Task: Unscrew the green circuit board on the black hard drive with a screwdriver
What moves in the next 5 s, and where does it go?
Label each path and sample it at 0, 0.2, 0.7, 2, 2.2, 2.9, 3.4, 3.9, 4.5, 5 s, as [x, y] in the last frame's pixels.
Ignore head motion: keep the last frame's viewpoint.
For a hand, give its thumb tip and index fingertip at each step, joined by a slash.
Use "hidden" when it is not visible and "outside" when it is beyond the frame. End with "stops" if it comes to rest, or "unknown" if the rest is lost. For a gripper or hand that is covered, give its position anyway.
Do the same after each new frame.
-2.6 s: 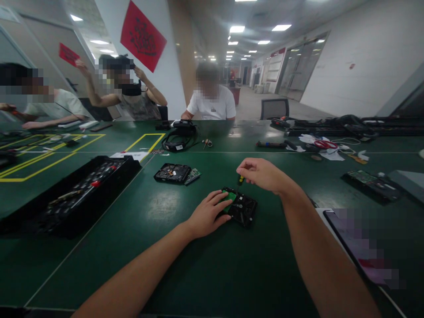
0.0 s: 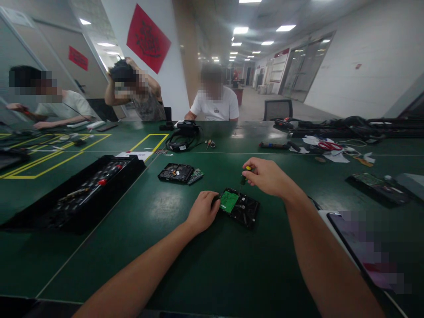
left hand: [219, 200]/[220, 195] [228, 213]/[222, 196] [226, 213]/[223, 200] [226, 213]/[227, 197] [226, 213]/[227, 197] [227, 213]/[227, 196] [227, 213]/[227, 196] [220, 201]/[223, 195] stops
right hand: [245, 173]/[244, 171] [247, 172]/[243, 169] [248, 173]/[243, 170] [239, 169]/[238, 176] [238, 171]/[242, 172] [242, 172]/[235, 173] [241, 168]/[240, 173] [240, 171]/[237, 175] [243, 171]/[237, 168] [241, 169]/[238, 170]

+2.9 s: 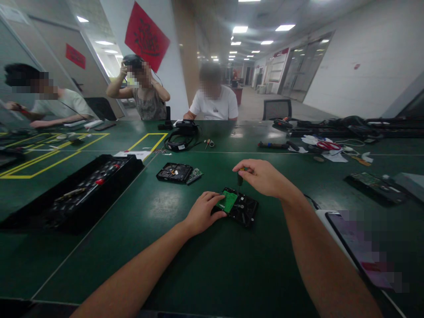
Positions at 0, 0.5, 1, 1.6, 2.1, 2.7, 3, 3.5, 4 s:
left hand: [226, 213]/[227, 196] [226, 213]/[226, 196] [219, 201]/[222, 195] stops

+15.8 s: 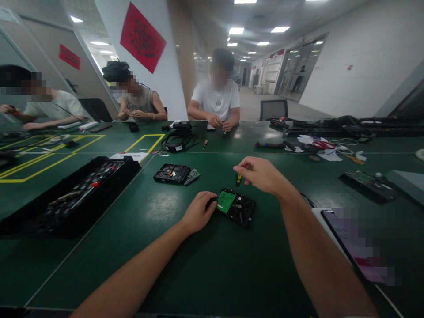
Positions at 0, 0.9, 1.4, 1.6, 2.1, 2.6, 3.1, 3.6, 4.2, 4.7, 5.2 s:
yellow and black screwdriver: [238, 178] [237, 179] [237, 179] [239, 179] [236, 180] [238, 178] [238, 179] [239, 179] [237, 178] [243, 170] [262, 189]
left hand: [215, 203]/[219, 197] [215, 203]/[219, 197] [215, 203]/[219, 197] [215, 203]/[219, 197] [215, 203]/[219, 197] [215, 203]/[220, 197] [216, 203]/[219, 197] [215, 203]/[219, 197] [216, 203]/[219, 196] [221, 207]/[223, 196] [230, 218]/[231, 199]
right hand: [235, 169]/[239, 173] [237, 169]/[233, 171] [236, 169]/[234, 170] [234, 170]/[234, 174] [234, 170]/[232, 174] [236, 170]/[234, 173] [235, 171]/[234, 173] [235, 171]/[237, 172] [235, 171]/[234, 170] [240, 163]/[241, 160] [249, 177]/[250, 182]

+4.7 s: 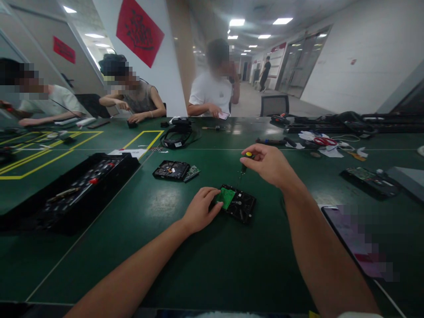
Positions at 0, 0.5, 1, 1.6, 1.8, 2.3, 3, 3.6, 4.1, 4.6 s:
black hard drive with green circuit board: [237, 203] [236, 204] [234, 199] [230, 195] [227, 191] [224, 187] [217, 186] stops
yellow and black screwdriver: [244, 167] [262, 186] [263, 192] hidden hidden hidden hidden hidden hidden hidden
left hand: [221, 204]/[223, 193] [230, 215]/[231, 196] [241, 220]/[241, 200] [236, 211]/[237, 193] [223, 202]/[230, 189] [244, 198]/[239, 182] [225, 195]/[229, 181] [229, 191]/[229, 181] stops
right hand: [241, 160]/[242, 156] [250, 174]/[251, 179] [248, 180]/[249, 186] [242, 173]/[242, 170] [242, 173]/[241, 172] [243, 172]/[242, 172] [243, 173]/[243, 174] [246, 174]/[245, 173] [246, 172]/[246, 171] [244, 172]/[244, 174]

